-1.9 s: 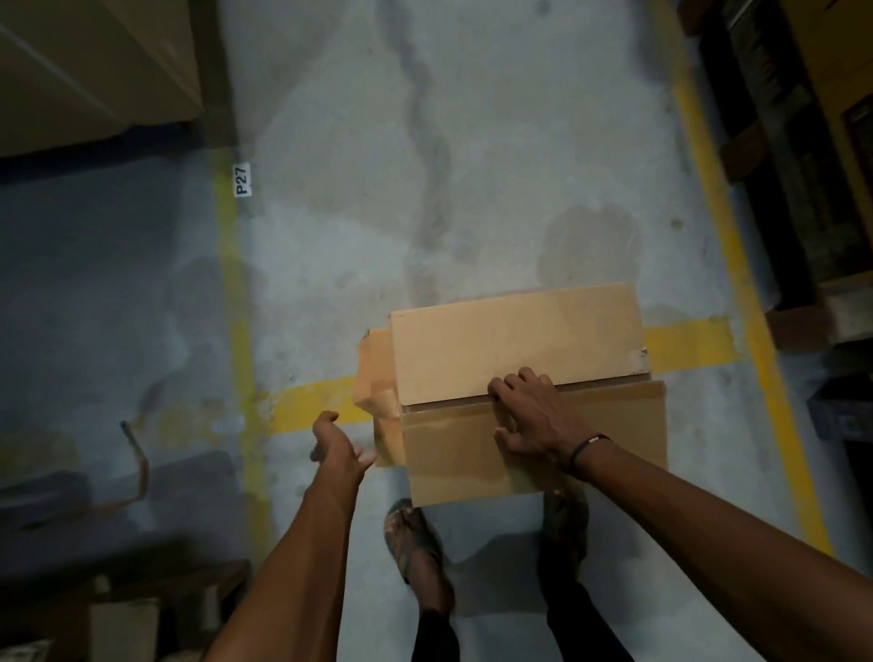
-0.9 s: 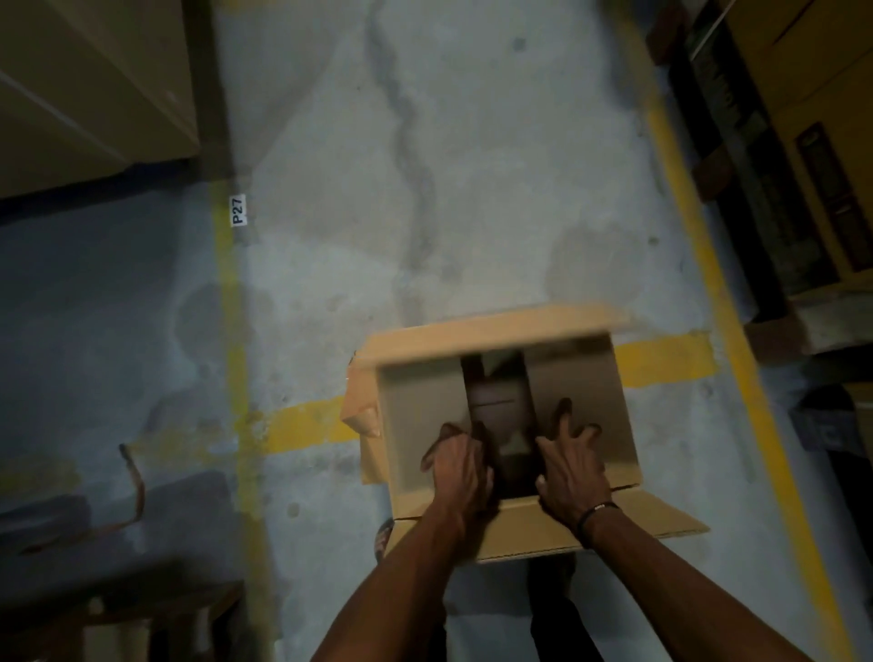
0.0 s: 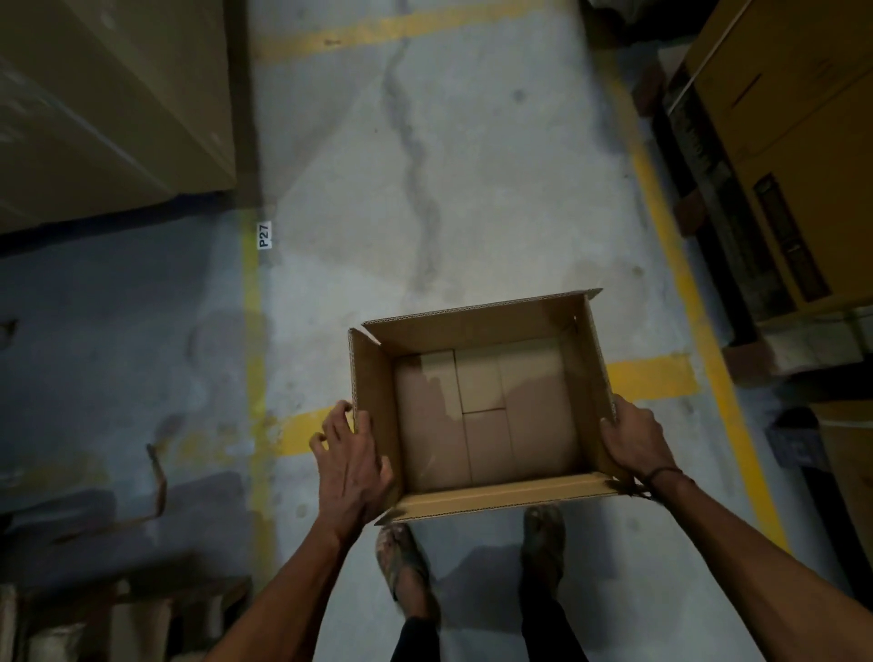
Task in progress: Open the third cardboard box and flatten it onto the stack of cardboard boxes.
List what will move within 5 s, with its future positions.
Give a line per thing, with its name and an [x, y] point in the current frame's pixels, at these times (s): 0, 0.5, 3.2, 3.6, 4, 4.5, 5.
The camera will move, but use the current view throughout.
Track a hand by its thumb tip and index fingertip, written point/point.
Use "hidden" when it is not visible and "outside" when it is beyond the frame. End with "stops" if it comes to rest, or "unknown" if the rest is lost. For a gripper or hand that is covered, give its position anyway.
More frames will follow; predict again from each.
cardboard box with hazard label: [488, 407] [447, 393] hidden hidden hidden hidden hidden
left hand: [384, 463]/[366, 429] [500, 226]/[437, 235] unknown
right hand: [603, 418]/[605, 403] [523, 414]/[527, 350] unknown

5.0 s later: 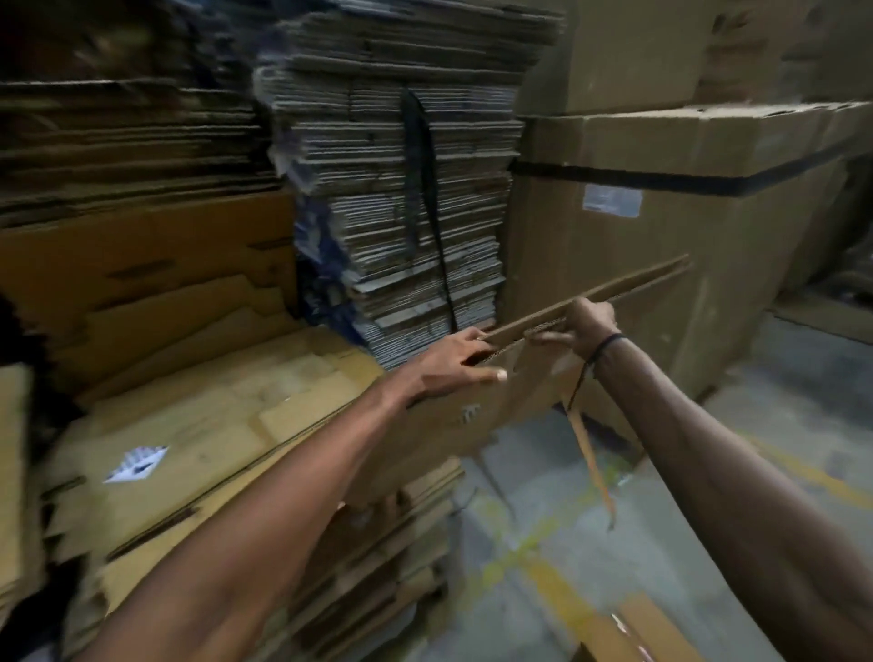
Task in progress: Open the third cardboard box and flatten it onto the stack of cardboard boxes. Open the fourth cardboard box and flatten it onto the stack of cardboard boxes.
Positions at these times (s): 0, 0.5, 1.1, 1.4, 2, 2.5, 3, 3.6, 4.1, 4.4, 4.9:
cardboard box with hazard label: [498, 389] [248, 413] [217, 352] [219, 359] [248, 416] [241, 411] [225, 379] hidden hidden hidden hidden
left hand: [498, 375]/[494, 354] [215, 387]/[235, 365] [154, 332]/[149, 317] [161, 371]/[160, 337] [216, 429]/[197, 419] [209, 416]/[191, 409] [215, 351]/[200, 338] [405, 229]/[393, 207] [671, 304]/[662, 273] [740, 367]/[730, 334] [737, 478]/[734, 455]
right hand: [567, 316]/[570, 311] [293, 325]/[301, 276] [229, 292]/[229, 286] [229, 298]/[232, 290] [264, 406]/[268, 393] [255, 394]/[261, 383] [303, 317]/[319, 300] [538, 245]/[571, 219] outside outside outside

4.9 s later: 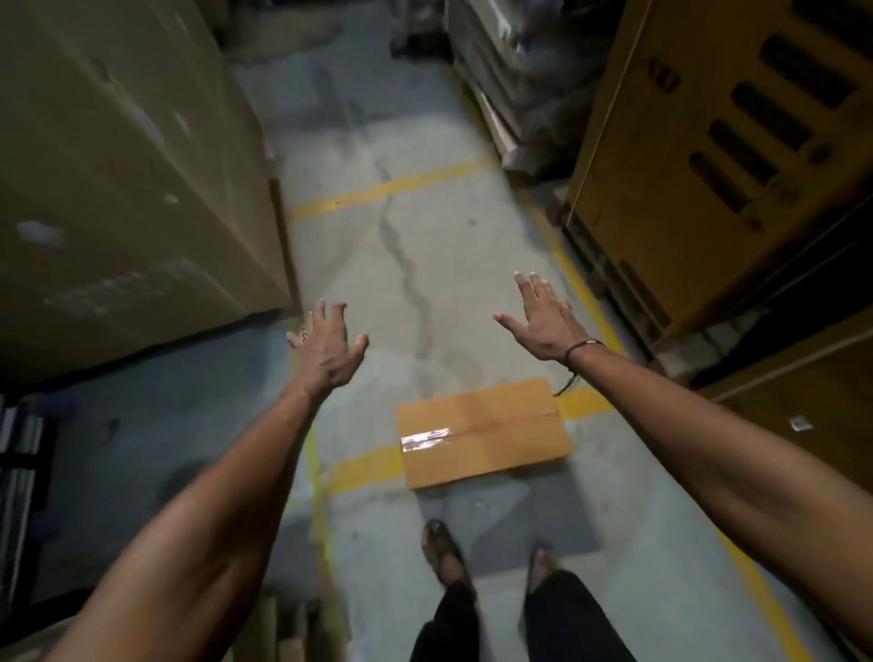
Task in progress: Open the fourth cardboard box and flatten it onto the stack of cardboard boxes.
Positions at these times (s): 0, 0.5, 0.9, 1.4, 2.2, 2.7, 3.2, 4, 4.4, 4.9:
left hand: [366, 336]/[343, 309] [410, 425]/[396, 415] [419, 437]/[400, 445] [400, 450]/[403, 448] [420, 436]/[416, 427] unknown
right hand: [497, 312]/[520, 274] [534, 391]/[544, 377] [563, 416]/[558, 425] [563, 410]/[559, 420] [453, 446]/[450, 429] unknown

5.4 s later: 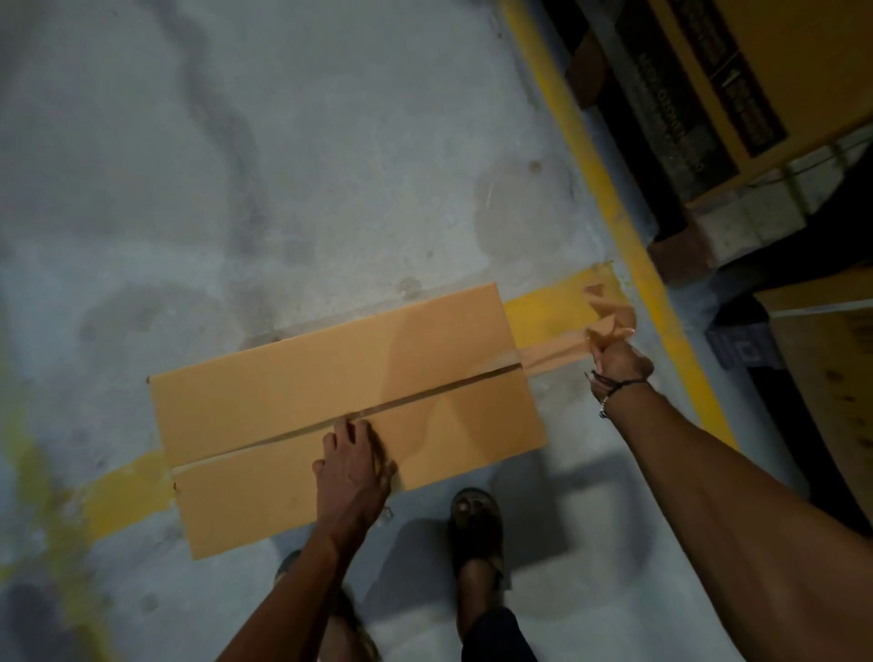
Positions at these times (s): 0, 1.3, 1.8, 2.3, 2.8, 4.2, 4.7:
Crompton ceiling fan cardboard box: [348, 416] [354, 424] [365, 430] [333, 433] [304, 423] hidden hidden
left hand: [396, 461]/[368, 436] [329, 488]/[322, 489] [294, 512]/[278, 527] [162, 562]/[139, 526] [178, 484]/[109, 459] unknown
right hand: [608, 344]/[609, 345] [414, 476]/[414, 429] [460, 424]/[465, 412] [513, 413]/[532, 380] [499, 394]/[510, 360] unknown

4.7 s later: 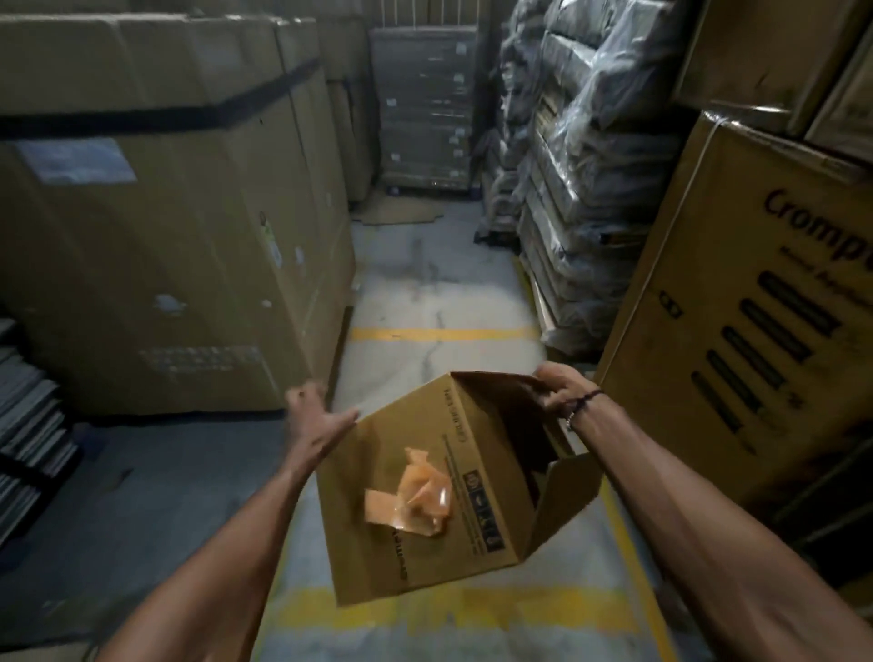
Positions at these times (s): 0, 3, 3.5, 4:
Crompton ceiling fan cardboard box: [457, 485] hidden hidden [258, 406]

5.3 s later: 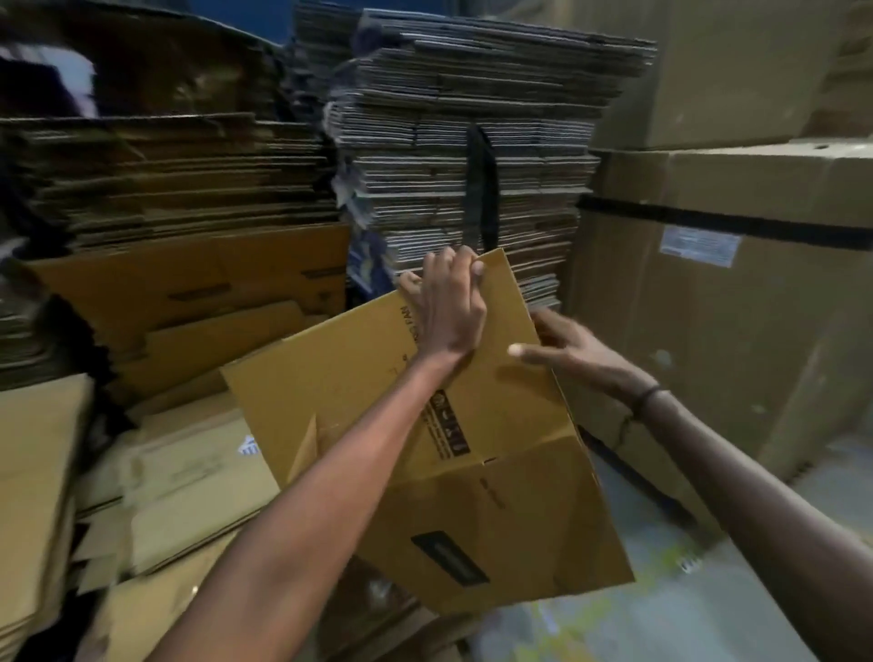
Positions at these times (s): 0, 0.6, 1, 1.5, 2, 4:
Crompton ceiling fan cardboard box: [443, 444] [267, 446] [275, 391] [277, 403] [274, 414] [276, 445]
left hand: [465, 273]/[471, 276] [264, 256]/[252, 256] [184, 375]/[108, 372] [184, 414]/[143, 433] [198, 406]/[174, 405] [283, 425]/[276, 413]
right hand: [514, 348]/[512, 310] [339, 373]/[348, 365] [324, 314]/[328, 317] [313, 333]/[323, 338] [321, 369]/[336, 355] [264, 468]/[285, 465]

